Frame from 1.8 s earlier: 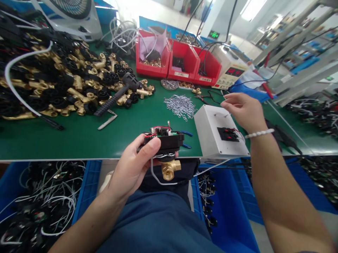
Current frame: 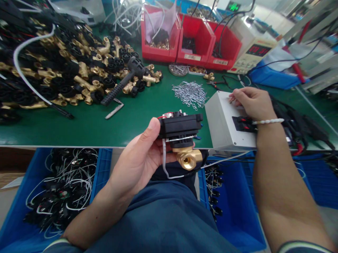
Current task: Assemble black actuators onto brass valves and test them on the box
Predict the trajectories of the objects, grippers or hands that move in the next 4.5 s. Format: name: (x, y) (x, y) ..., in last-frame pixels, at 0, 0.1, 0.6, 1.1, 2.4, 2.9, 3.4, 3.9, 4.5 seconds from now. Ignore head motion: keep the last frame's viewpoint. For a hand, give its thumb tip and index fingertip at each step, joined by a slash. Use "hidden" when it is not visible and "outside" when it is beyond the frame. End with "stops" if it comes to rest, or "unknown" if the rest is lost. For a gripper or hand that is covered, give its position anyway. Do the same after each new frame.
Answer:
black actuator assembled on brass valve: (181, 135) (181, 135) (180, 137) (180, 136) (184, 146) (185, 147) (180, 142) (178, 137) (177, 136)
left hand: (161, 112)/(181, 121) (161, 112)/(182, 121) (157, 114)/(183, 120) (159, 115)/(180, 121) (193, 168)/(181, 123) (197, 169)/(181, 128) (176, 128)/(178, 126) (167, 124)/(174, 119) (166, 119)/(175, 120)
right hand: (234, 94)/(230, 98) (235, 93)/(232, 99) (236, 91)/(232, 100) (235, 90)/(231, 101) (234, 89)/(231, 100) (233, 92)/(232, 99) (228, 97)/(232, 100) stops

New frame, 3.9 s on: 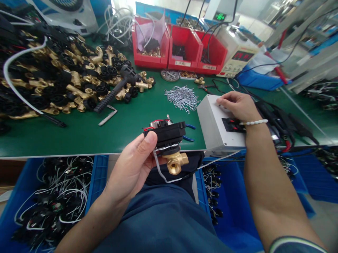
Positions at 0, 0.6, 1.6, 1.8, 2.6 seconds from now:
black actuator assembled on brass valve: (168, 141) (167, 140) (159, 138) stops
left hand: (156, 129)/(165, 124) (154, 125)/(166, 125) (143, 131)/(165, 131) (144, 132)/(167, 132) (146, 132)/(167, 133)

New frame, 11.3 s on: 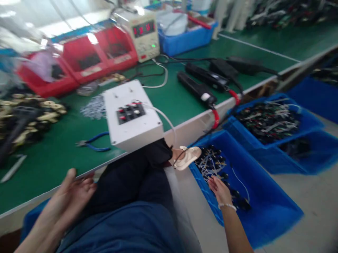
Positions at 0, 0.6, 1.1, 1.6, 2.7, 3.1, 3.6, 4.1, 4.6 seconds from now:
black actuator with white cable: hidden hidden hidden outside (5, 139) stops
white test cable with black connector: (169, 122) hidden hidden hidden outside outside outside (11, 176) outside
left hand: (79, 171)/(92, 170) (13, 159)/(18, 160) outside unknown

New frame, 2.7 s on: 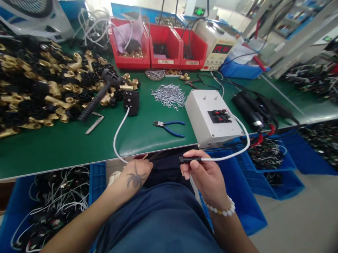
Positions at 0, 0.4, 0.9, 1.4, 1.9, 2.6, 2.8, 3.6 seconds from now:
black actuator with white cable: (131, 103) (131, 103) (131, 103) (131, 103) (131, 103) (151, 135) (155, 144) (152, 159)
white test cable with black connector: (238, 153) (237, 150) (236, 150) (230, 148) (214, 153) stops
left hand: (156, 165)/(156, 170) (166, 167)/(168, 163) (165, 164)/(167, 164) (169, 170)/(168, 172) (137, 124)/(122, 113) (139, 143)/(141, 139) (142, 148)/(142, 155) (136, 169)/(137, 155)
right hand: (191, 160)/(184, 155) (196, 159)/(188, 157) (194, 159)/(189, 156) (187, 163)/(182, 168) (228, 109)/(223, 109) (212, 88)/(207, 96) (225, 89)/(224, 75) (156, 184)/(164, 139)

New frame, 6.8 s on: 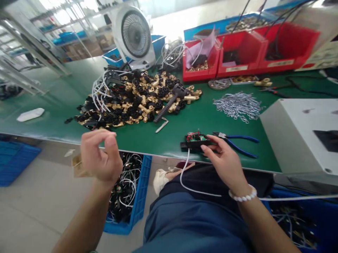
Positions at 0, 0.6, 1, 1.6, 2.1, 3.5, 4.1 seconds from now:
black actuator with white cable: (198, 143) (195, 143) (195, 143) (199, 142) (201, 143) (217, 143) (192, 136)
brass valve with black mount: hidden (139, 141) (210, 179) (226, 175) (224, 172) (223, 166) (200, 148)
left hand: (110, 132)/(110, 124) (141, 139)/(139, 137) (224, 194)/(223, 173) (204, 140)/(200, 138) (211, 151)/(198, 135) (227, 183)/(213, 132) (202, 154)/(187, 133)
right hand: (202, 145)/(204, 137) (203, 156)/(204, 147) (231, 165)/(207, 182) (236, 185)/(218, 161) (235, 180)/(218, 169) (230, 164)/(215, 154) (235, 118)/(239, 118)

